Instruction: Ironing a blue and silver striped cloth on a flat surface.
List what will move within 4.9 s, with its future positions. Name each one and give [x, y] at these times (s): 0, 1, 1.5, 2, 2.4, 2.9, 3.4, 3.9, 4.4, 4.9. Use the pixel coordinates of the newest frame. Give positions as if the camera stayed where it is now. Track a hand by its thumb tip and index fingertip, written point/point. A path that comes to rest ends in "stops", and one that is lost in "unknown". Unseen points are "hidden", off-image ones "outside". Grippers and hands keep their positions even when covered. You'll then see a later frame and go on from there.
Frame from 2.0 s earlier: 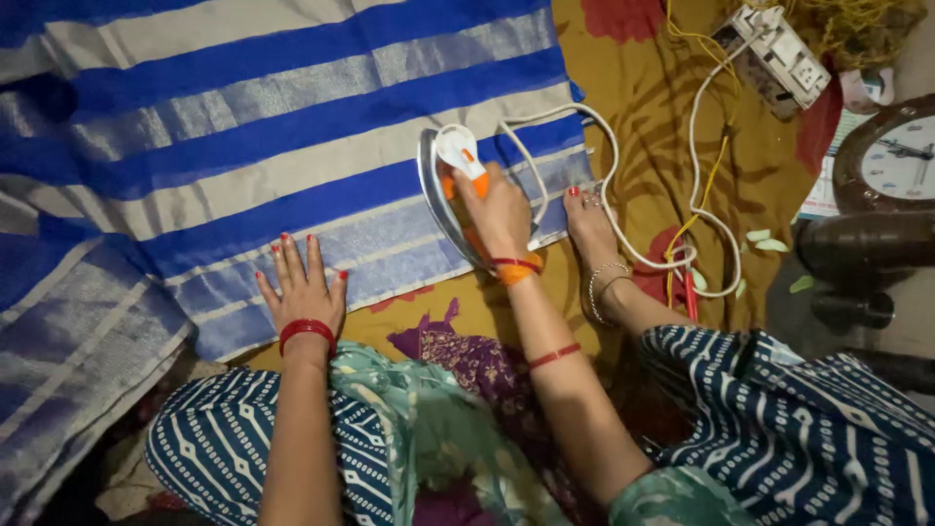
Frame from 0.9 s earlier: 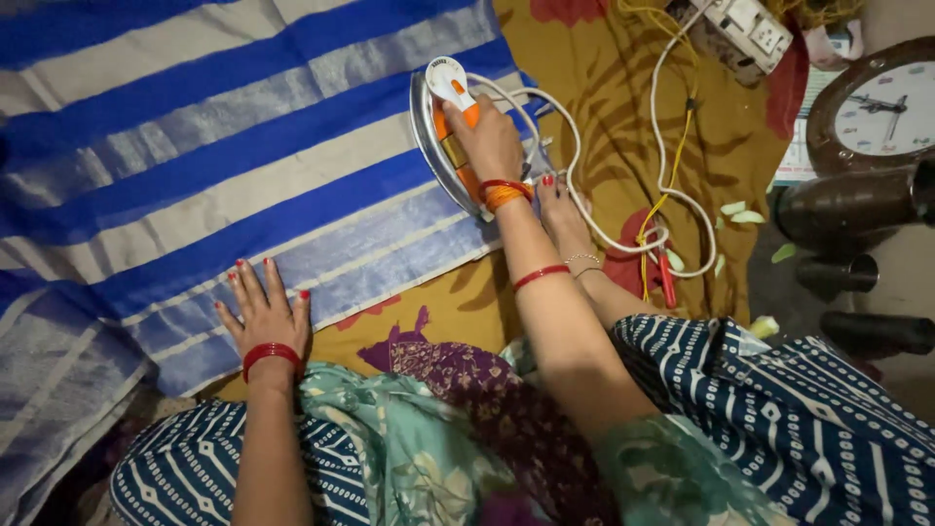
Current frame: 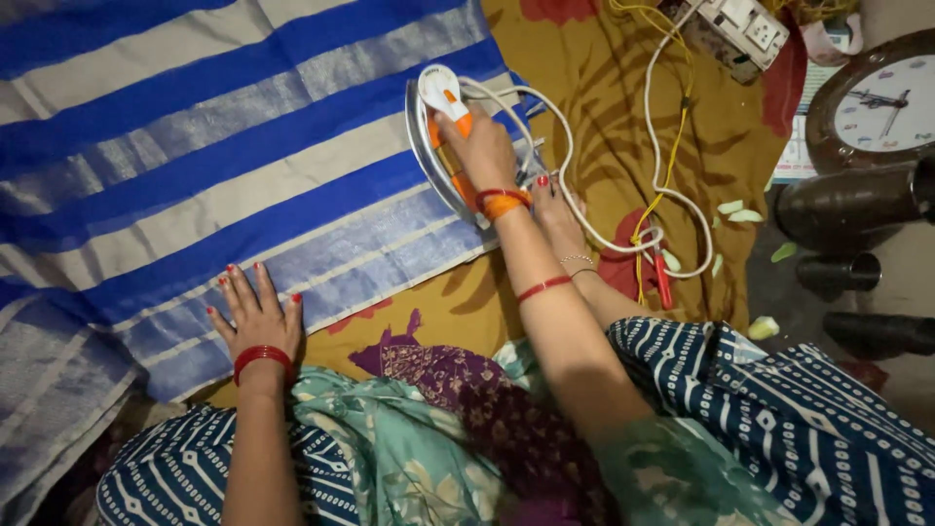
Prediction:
orange and white electric iron: [451, 146] [447, 146] [446, 147] [453, 137] [458, 139] [475, 133] [488, 111] [470, 148] [459, 164] [443, 143]
white power cord: [567, 155] [563, 136] [618, 89] [643, 88] stops
left hand: [295, 296]/[255, 263] [437, 156]/[399, 137] [451, 139]/[412, 110] [437, 129]/[423, 107] [425, 230]/[395, 189] [429, 231]/[400, 187] [429, 230]/[401, 188] [432, 230]/[402, 186] [431, 231]/[400, 185] [419, 233]/[385, 192]
right hand: [438, 118]/[462, 115] [565, 122]/[569, 116] [635, 94]/[632, 97] [462, 112]/[471, 89] [444, 128]/[462, 97] [473, 112]/[493, 87] [485, 85]/[505, 70] [466, 126]/[486, 114] [453, 149]/[468, 127] [440, 128]/[462, 102]

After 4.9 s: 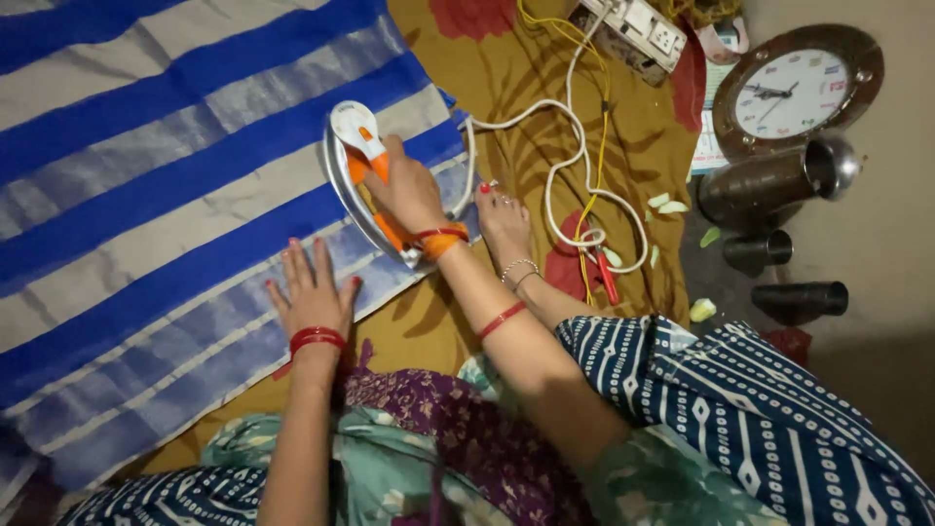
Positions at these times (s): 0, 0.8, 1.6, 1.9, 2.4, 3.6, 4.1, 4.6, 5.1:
orange and white electric iron: [371, 187] [346, 214] [300, 247] [275, 290] [255, 285] [240, 306] [265, 337] [218, 302] [261, 349]
left hand: [356, 276]/[316, 238] [208, 320]/[152, 298] [144, 367]/[54, 330] [146, 363]/[45, 337] [182, 386]/[92, 346] [197, 387]/[84, 354] [202, 360]/[113, 323] [212, 371]/[117, 331] [207, 381]/[87, 353]
right hand: [367, 173]/[387, 146] [348, 201]/[353, 174] [304, 243]/[297, 210] [292, 293]/[281, 263] [270, 284]/[255, 255] [243, 313]/[228, 276] [267, 357]/[254, 331] [215, 302]/[207, 274] [251, 375]/[242, 337]

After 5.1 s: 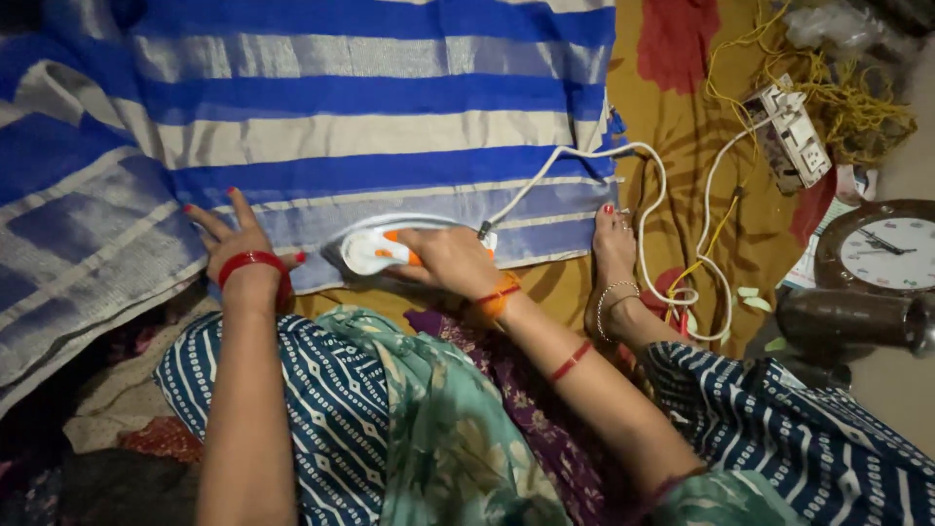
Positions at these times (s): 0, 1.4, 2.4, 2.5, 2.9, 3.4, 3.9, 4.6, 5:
orange and white electric iron: [405, 253] [386, 257] [399, 222] [396, 212] [422, 231] [438, 196] [490, 196] [525, 193] [536, 200]
left hand: [309, 261]/[228, 187] [306, 249]/[235, 193] [346, 272]/[323, 200] [346, 272]/[323, 201] [372, 248]/[339, 207] stops
right hand: [390, 270]/[391, 235] [377, 255]/[385, 229] [395, 206]/[411, 190] [389, 185]/[407, 179] [420, 218]/[436, 210] [433, 170]/[454, 164] [488, 169]/[507, 177] [532, 168]/[546, 178] [548, 172]/[562, 182]

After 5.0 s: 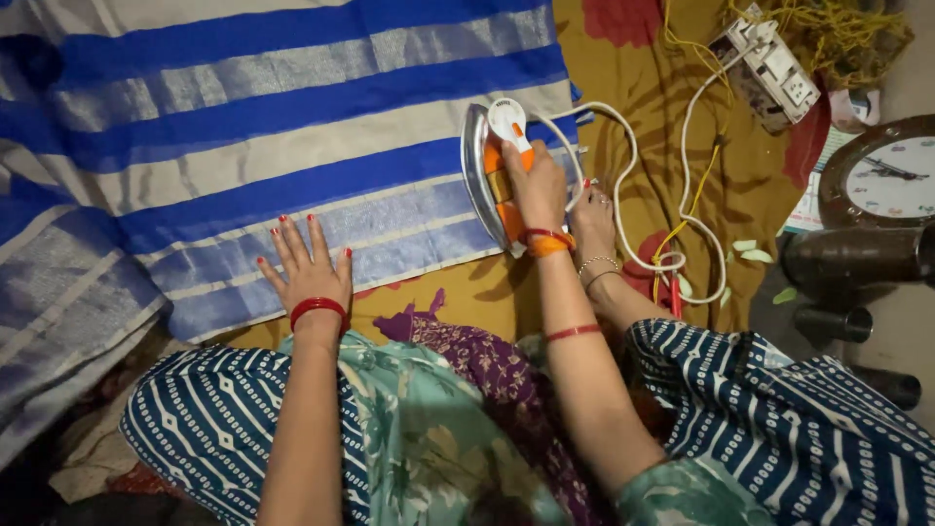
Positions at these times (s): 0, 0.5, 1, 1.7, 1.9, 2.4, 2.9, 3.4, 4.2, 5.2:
orange and white electric iron: [501, 175] [508, 146] [508, 174] [486, 176] [486, 173] [325, 176] [240, 86] [235, 117] [249, 104] [291, 90]
left hand: [347, 252]/[310, 216] [346, 252]/[310, 217] [345, 252]/[306, 216] [279, 209]/[249, 167] [239, 185]/[205, 140] [228, 152]/[183, 106] [214, 145]/[183, 105] [212, 145]/[169, 97] [225, 146]/[182, 105] [249, 153]/[214, 107]
right hand: [507, 144]/[526, 153] [509, 110]/[534, 109] [511, 148]/[531, 158] [485, 158]/[505, 160] [485, 157]/[505, 156] [321, 191]/[337, 168] [220, 71]/[257, 63] [206, 110]/[241, 86] [228, 92]/[272, 90] [282, 67]/[298, 84]

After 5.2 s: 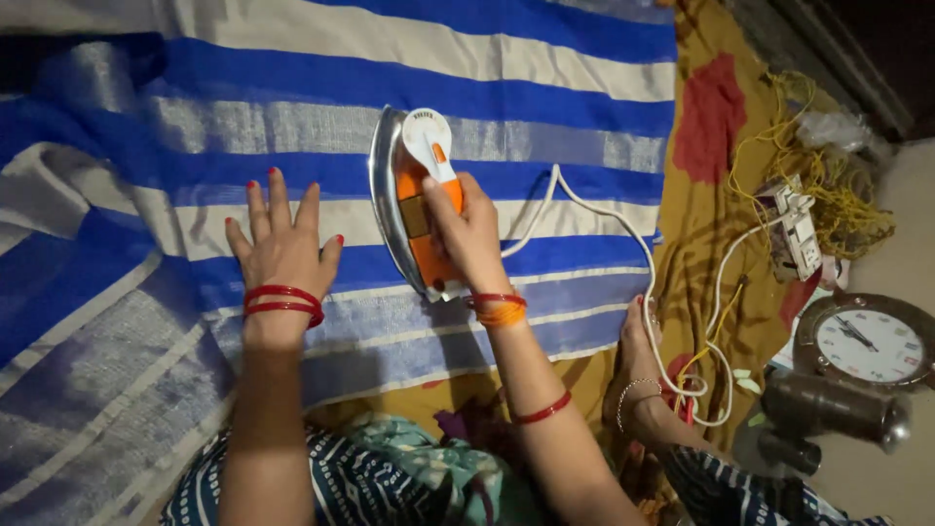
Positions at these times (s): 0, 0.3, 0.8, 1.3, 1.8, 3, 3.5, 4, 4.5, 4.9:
orange and white electric iron: [424, 202] [422, 142] [449, 208] [523, 311] [523, 282] [583, 254] [585, 312] [575, 286] [608, 316] [594, 291]
white power cord: [643, 245] [643, 245] [643, 245] [643, 245] [643, 245] [643, 245] [672, 296] [687, 266] [704, 293] [704, 293]
left hand: [337, 241]/[311, 187] [341, 238]/[313, 185] [338, 237]/[312, 183] [337, 249]/[307, 181] [337, 248]/[308, 181] [340, 246]/[310, 191] [589, 331]/[573, 285] [585, 279]/[565, 237] [538, 303]/[527, 275] [502, 349]/[500, 308]
right hand: [426, 181]/[428, 194] [428, 105]/[437, 123] [458, 183]/[466, 192] [538, 302]/[538, 311] [540, 262]/[552, 263] [602, 235]/[610, 229] [626, 320]/[614, 312] [745, 310]/[727, 296] [614, 307]/[640, 284] [595, 275]/[614, 252]

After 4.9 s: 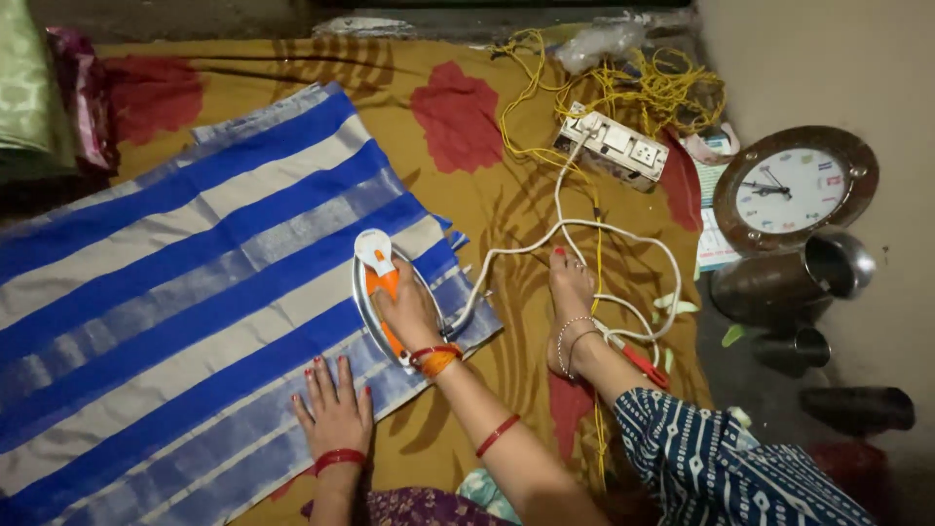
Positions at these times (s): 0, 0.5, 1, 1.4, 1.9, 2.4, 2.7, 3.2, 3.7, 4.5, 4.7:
orange and white electric iron: [394, 300] [413, 297] [424, 254] [447, 288] [453, 278] [436, 278] [427, 306] [410, 291] [417, 344] [347, 313] [359, 346]
left hand: [364, 390]/[339, 357] [358, 389]/[333, 356] [362, 383]/[339, 351] [359, 384]/[338, 350] [357, 395]/[338, 359] [356, 397]/[337, 362] [354, 399]/[334, 365] [354, 401]/[332, 368] [319, 413]/[284, 384] [311, 407]/[277, 380] [284, 409]/[250, 386]
right hand: [378, 288]/[394, 259] [409, 284]/[424, 256] [422, 239]/[434, 219] [452, 280]/[468, 267] [459, 269]/[473, 252] [437, 265]/[453, 250] [425, 302]/[437, 285] [404, 282]/[421, 268] [408, 337]/[421, 320] [345, 308]/[357, 288] [358, 349]/[366, 324]

